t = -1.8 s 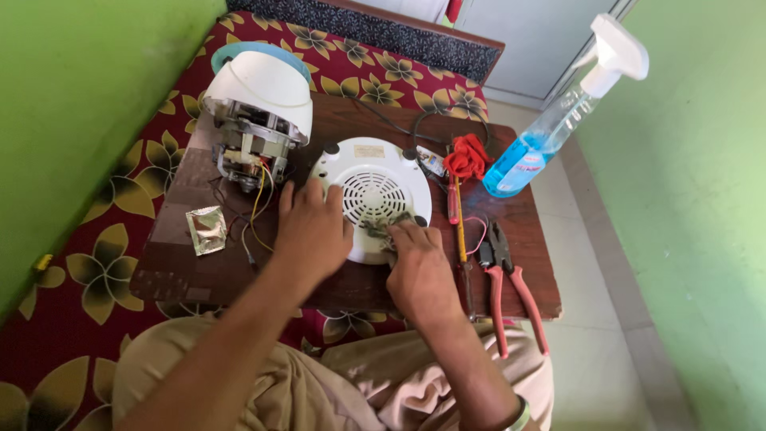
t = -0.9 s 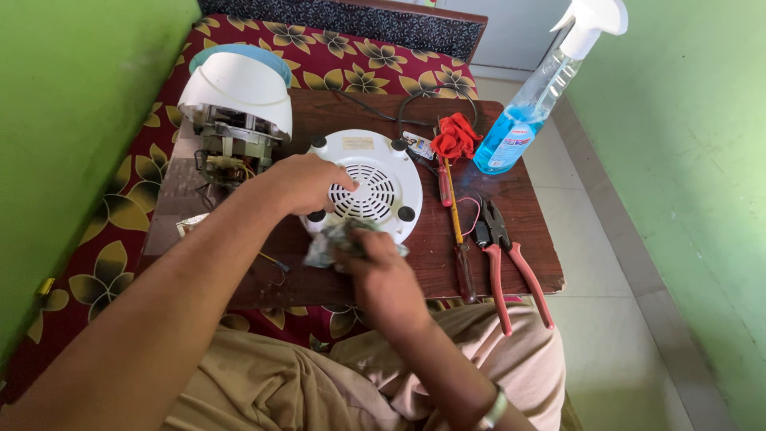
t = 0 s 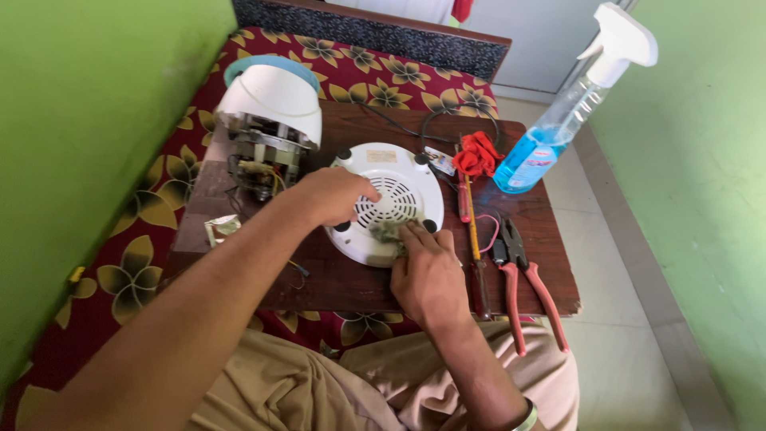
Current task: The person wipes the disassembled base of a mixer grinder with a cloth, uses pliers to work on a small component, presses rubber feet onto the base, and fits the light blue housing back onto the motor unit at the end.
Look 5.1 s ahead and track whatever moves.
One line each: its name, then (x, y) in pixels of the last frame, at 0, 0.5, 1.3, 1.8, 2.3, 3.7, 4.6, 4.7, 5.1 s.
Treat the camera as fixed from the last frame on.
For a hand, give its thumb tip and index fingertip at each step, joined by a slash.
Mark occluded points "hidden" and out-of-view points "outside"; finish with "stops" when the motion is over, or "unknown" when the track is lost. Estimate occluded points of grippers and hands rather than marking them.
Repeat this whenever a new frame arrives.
grey-green patterned cloth: (390, 232) (432, 244) (371, 210) (330, 176) (321, 228) (330, 164) (340, 162) (337, 162) (328, 163)
left hand: (351, 221)/(376, 199) (348, 218)/(375, 198) (348, 205)/(370, 191) (327, 189)/(322, 164) (327, 264)/(322, 221) (344, 186)/(346, 180) (352, 160)/(317, 122) (347, 154)/(321, 125) (330, 168)/(325, 133)
right hand: (404, 255)/(403, 225) (434, 244)/(442, 224) (385, 220)/(381, 191) (377, 199)/(383, 158) (363, 204)/(360, 193) (368, 215)/(356, 198) stops

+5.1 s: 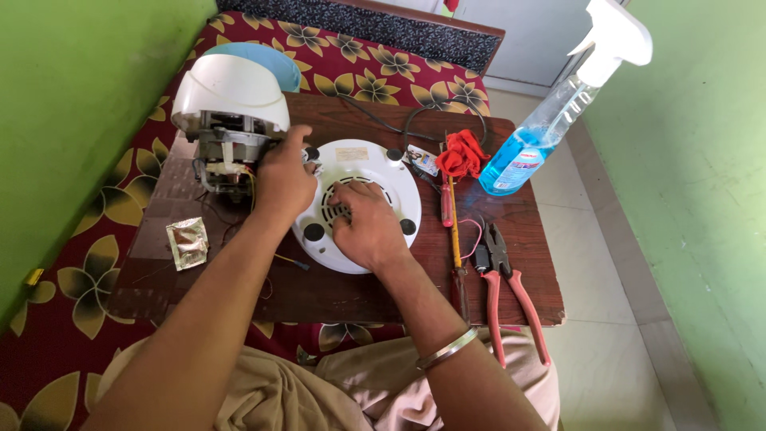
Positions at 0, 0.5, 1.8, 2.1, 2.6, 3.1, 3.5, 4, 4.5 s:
grey-green patterned cloth: (309, 159) (304, 210) (293, 189) (304, 245) (322, 236) (393, 215) (353, 226) (375, 231) (358, 230)
left hand: (311, 164)/(306, 127) (308, 213)/(290, 209) (306, 199)/(293, 183) (310, 247)/(301, 220) (312, 186)/(301, 175) (327, 219)/(331, 204) (316, 215)/(324, 206) stops
right hand: (346, 220)/(333, 198) (345, 216)/(334, 195) (344, 213)/(337, 187) (347, 213)/(339, 191) (347, 200)/(348, 171) (394, 198)/(408, 180) (347, 279)/(314, 244) (315, 255)/(309, 235) (349, 274)/(347, 257)

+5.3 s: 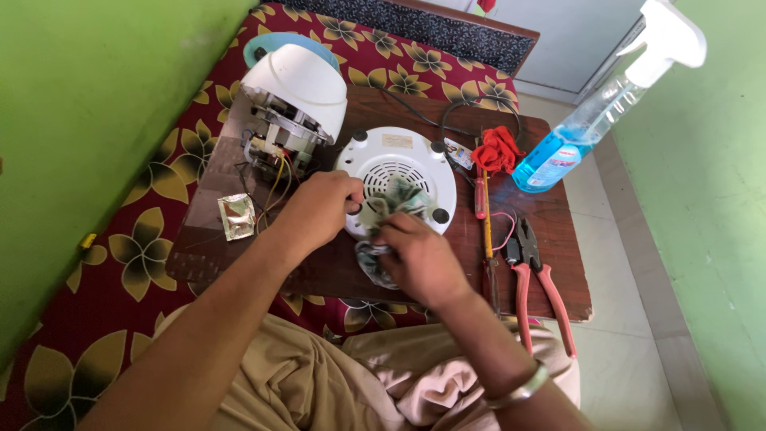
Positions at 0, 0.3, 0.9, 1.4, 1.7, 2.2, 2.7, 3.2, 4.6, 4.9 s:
grey-green patterned cloth: (387, 221) (415, 229) (419, 231) (456, 159) (397, 168) (385, 132) (380, 139) (365, 135) (422, 174) (424, 178)
left hand: (355, 205)/(356, 201) (349, 202)/(353, 204) (348, 224)/(365, 218) (375, 234)/(371, 208) (377, 237)/(376, 205) (372, 252)/(378, 215) (376, 250)/(385, 218) (372, 252)/(380, 220) (373, 245)/(378, 211) (372, 244)/(380, 210)
right hand: (385, 258)/(380, 240) (424, 266)/(418, 247) (412, 273)/(423, 238) (482, 182)/(489, 155) (403, 189)/(395, 154) (387, 146)/(369, 126) (377, 157)/(361, 138) (361, 132)/(359, 123) (431, 183)/(429, 172) (432, 167)/(445, 156)

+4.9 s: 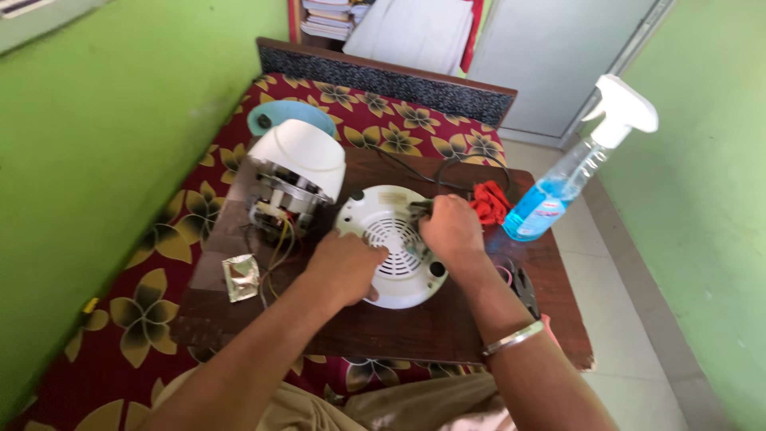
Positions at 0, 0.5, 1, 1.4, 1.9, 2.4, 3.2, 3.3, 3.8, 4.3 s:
grey-green patterned cloth: (419, 227) (428, 235) (431, 230) (431, 231) (446, 249) (429, 244) (384, 323) (381, 326) (392, 326) (456, 283)
left hand: (371, 296)/(378, 261) (376, 298)/(378, 265) (376, 291)/(379, 261) (376, 296)/(381, 259) (372, 299)/(381, 262) (370, 299)/(381, 257) (359, 269)/(361, 249) (355, 271)/(362, 246) (361, 263)/(361, 249) (359, 267)/(360, 252)
right hand: (426, 217)/(438, 205) (446, 226)/(455, 224) (453, 210)/(448, 211) (440, 210)/(442, 207) (449, 235)/(449, 229) (422, 240)/(419, 232) (371, 311)/(364, 272) (365, 308)/(362, 268) (409, 309)/(410, 280) (469, 260)/(472, 242)

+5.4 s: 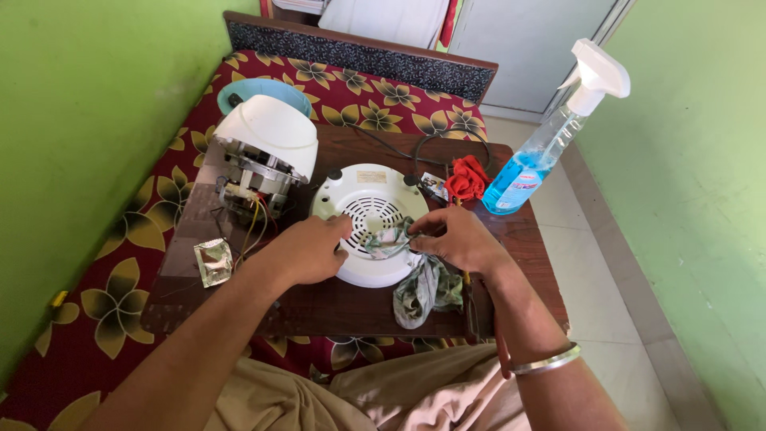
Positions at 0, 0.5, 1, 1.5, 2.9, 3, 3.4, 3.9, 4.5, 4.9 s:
grey-green patterned cloth: (421, 278) (421, 276) (421, 279) (420, 279) (433, 242) (432, 242) (433, 239) (345, 183) (342, 173) (360, 211)
left hand: (342, 254)/(342, 235) (345, 254)/(343, 235) (345, 254)/(342, 235) (344, 255)/(342, 235) (345, 260)/(342, 238) (345, 259)/(343, 238) (349, 259)/(347, 236) (351, 262)/(347, 238) (347, 265)/(348, 237) (349, 263)/(335, 214)
right hand: (416, 247)/(416, 234) (422, 248)/(415, 237) (413, 254)/(411, 235) (418, 248)/(419, 236) (403, 177)/(408, 169) (401, 182)/(410, 172) (411, 175)/(416, 168) (340, 165)/(336, 150) (342, 165)/(345, 158) (354, 211)/(349, 207)

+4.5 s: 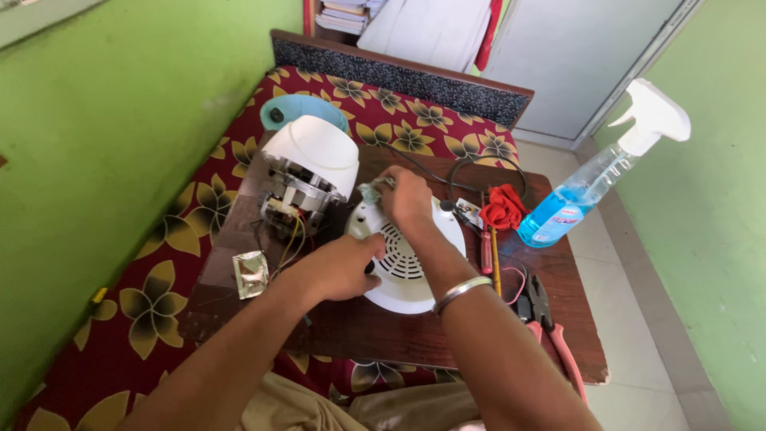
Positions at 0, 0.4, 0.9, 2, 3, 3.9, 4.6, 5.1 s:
grey-green patterned cloth: (373, 192) (389, 231) (451, 269) (467, 302) (414, 282) (448, 315) (448, 296) (441, 299)
left hand: (373, 284)/(376, 256) (375, 283)/(365, 232) (372, 286)/(360, 232) (373, 283)/(367, 247) (352, 266)/(364, 261) (366, 267)/(367, 259) stops
right hand: (374, 183)/(378, 176) (384, 230)/(378, 225) (360, 264)/(372, 249) (462, 252)/(459, 239) (388, 281)/(379, 271) (399, 274)/(383, 270) (444, 240)/(435, 237) (416, 229)/(414, 228)

